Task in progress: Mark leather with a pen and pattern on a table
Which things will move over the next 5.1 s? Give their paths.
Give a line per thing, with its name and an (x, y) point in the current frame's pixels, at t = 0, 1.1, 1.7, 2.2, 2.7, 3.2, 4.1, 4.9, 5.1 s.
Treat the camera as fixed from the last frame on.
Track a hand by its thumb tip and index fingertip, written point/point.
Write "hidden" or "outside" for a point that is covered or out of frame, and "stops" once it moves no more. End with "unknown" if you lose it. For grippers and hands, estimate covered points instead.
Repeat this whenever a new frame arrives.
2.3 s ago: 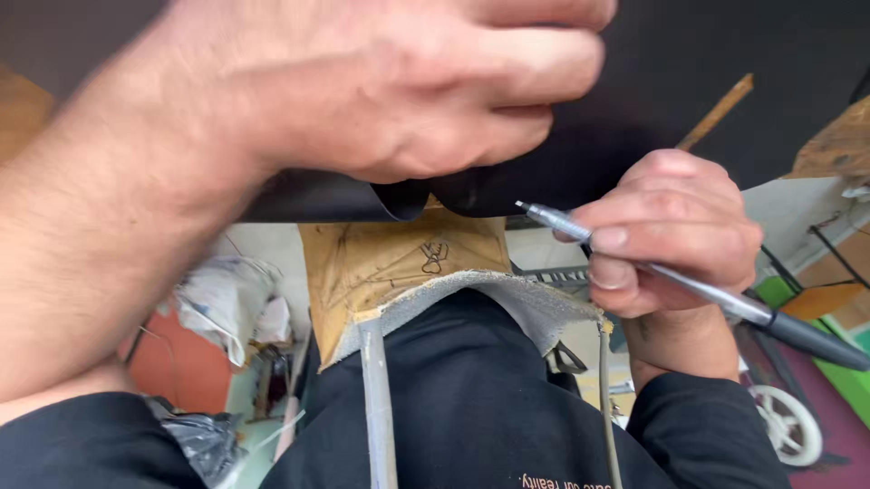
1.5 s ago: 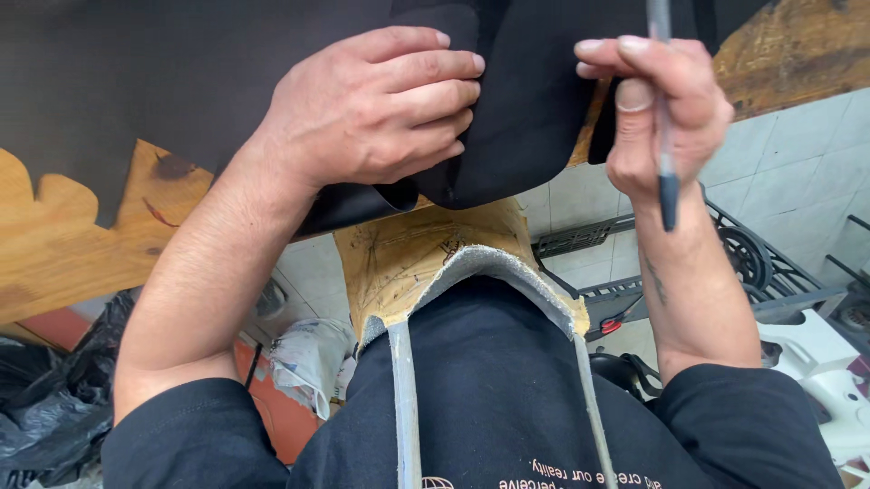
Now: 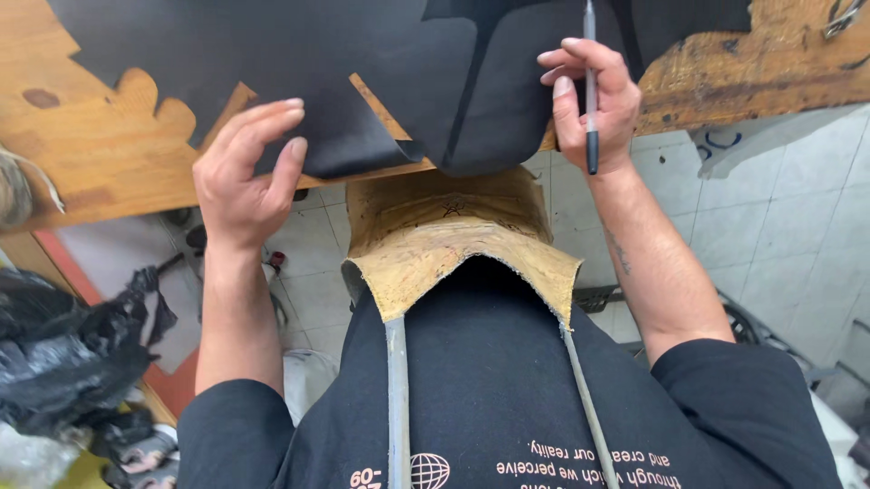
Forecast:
clear ballpoint pen with black cap: (591, 84) (679, 61) (586, 28) (560, 34) (552, 33) (540, 37) (485, 65) (459, 103) (452, 91)
left hand: (298, 133)/(298, 116) (590, 157)/(530, 83) (573, 145)/(537, 52) (567, 143)/(536, 52) (568, 139)/(533, 49) (571, 140)/(529, 47) (572, 139)/(533, 59) (529, 114)/(547, 91) (538, 116)/(549, 104)
right hand: (564, 78)/(568, 47) (625, 68)/(621, 59) (564, 40)/(576, 23) (533, 51)/(540, 44) (526, 50)/(533, 46) (506, 61)/(515, 59) (444, 101)/(463, 106) (427, 132)/(443, 132) (423, 124)/(439, 119)

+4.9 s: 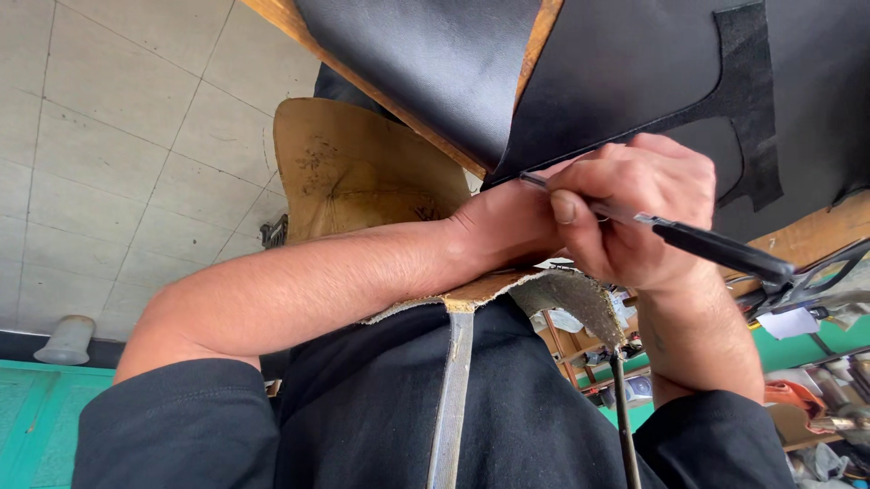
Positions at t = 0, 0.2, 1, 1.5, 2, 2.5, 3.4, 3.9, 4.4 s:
clear ballpoint pen with black cap: (650, 223) (668, 208) (625, 223) (705, 205) (729, 201) (764, 194) (793, 201) (783, 199) (807, 194)
left hand: (579, 195)/(607, 187) (578, 200)/(592, 196) (577, 176)/(579, 179) (571, 250)/(656, 172) (572, 250)/(652, 169) (573, 261)/(644, 184) (569, 258)/(640, 182) (573, 255)/(648, 183) (575, 257)/(665, 179)
right hand: (567, 192)/(559, 188) (577, 183)/(575, 172) (534, 202)/(537, 192) (612, 181)/(603, 175) (638, 171)/(635, 156) (674, 158)/(663, 151) (711, 151)/(683, 148) (710, 146)/(684, 144) (736, 142)/(698, 137)

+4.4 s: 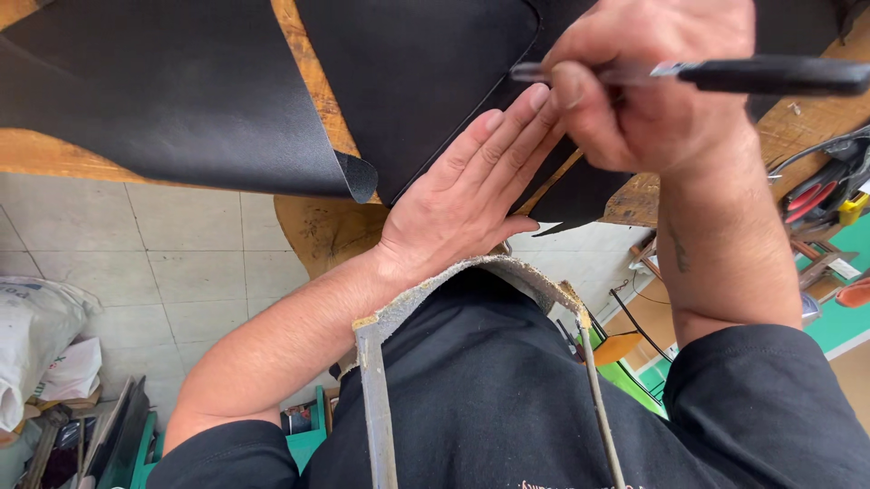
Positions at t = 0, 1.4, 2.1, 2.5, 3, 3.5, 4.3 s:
clear ballpoint pen with black cap: (684, 73) (704, 50) (700, 61) (695, 67) (699, 62) (698, 65) (706, 39)
right hand: (563, 63)/(553, 67) (599, 22)/(591, 35) (601, 21)/(589, 26) (597, 27)/(591, 25) (602, 21)/(596, 24) (599, 33)/(590, 32) (612, 8)/(613, 23)

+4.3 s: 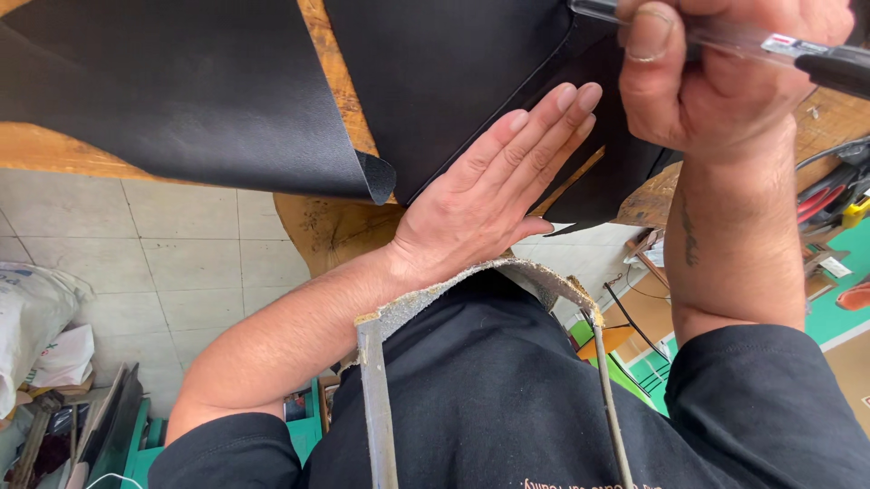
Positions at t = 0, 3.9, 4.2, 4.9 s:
clear ballpoint pen with black cap: (748, 39) hidden hidden (764, 266)
left hand: (551, 228)/(598, 118) (551, 228)/(594, 120) (547, 224)/(591, 120) (569, 240)/(571, 120)

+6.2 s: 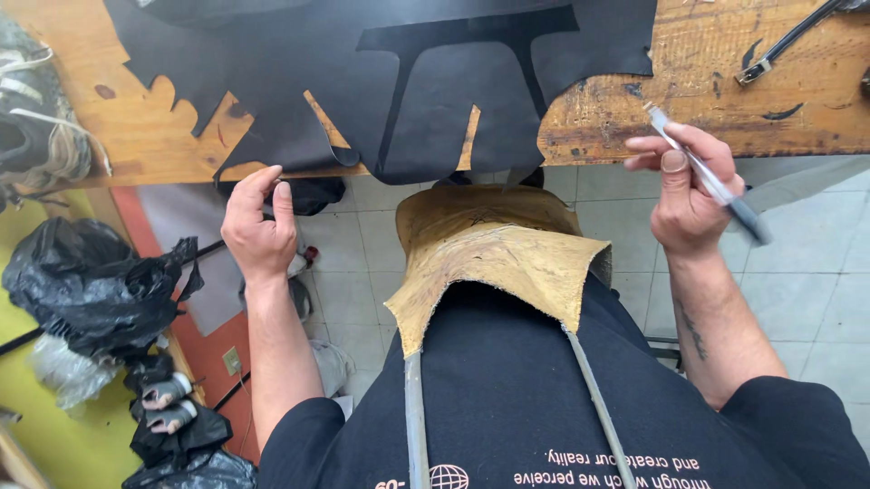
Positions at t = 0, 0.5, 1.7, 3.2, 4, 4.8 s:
clear ballpoint pen with black cap: (705, 174) (532, 128) (533, 127) (539, 132) (541, 130) (546, 122)
left hand: (282, 183)/(279, 169) (360, 144)/(367, 125) (379, 154)/(379, 123) stops
right hand: (669, 150)/(667, 129) (522, 118)/(513, 96) (529, 119)/(516, 97) (541, 124)/(528, 109) (546, 125)/(531, 111) (538, 122)/(532, 103)

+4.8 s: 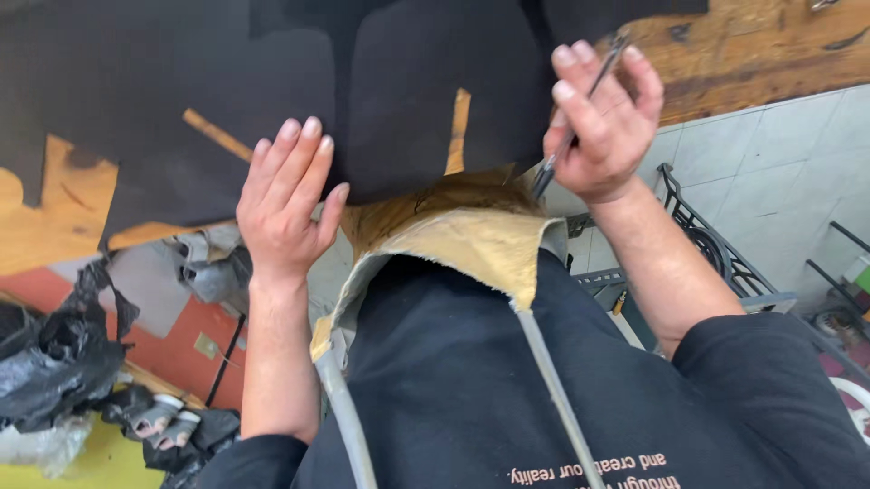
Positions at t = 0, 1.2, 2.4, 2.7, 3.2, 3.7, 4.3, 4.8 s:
clear ballpoint pen with black cap: (580, 115) hidden (332, 152) (329, 150) (326, 149) (324, 148) (327, 152) (348, 154)
left hand: (338, 179)/(329, 143) (192, 59)/(224, 50) (192, 18)/(223, 7) (197, 20)/(228, 9) (196, 22)/(228, 10) (196, 21)/(229, 9) (216, 14)/(231, 6) (204, 10)/(232, 9)

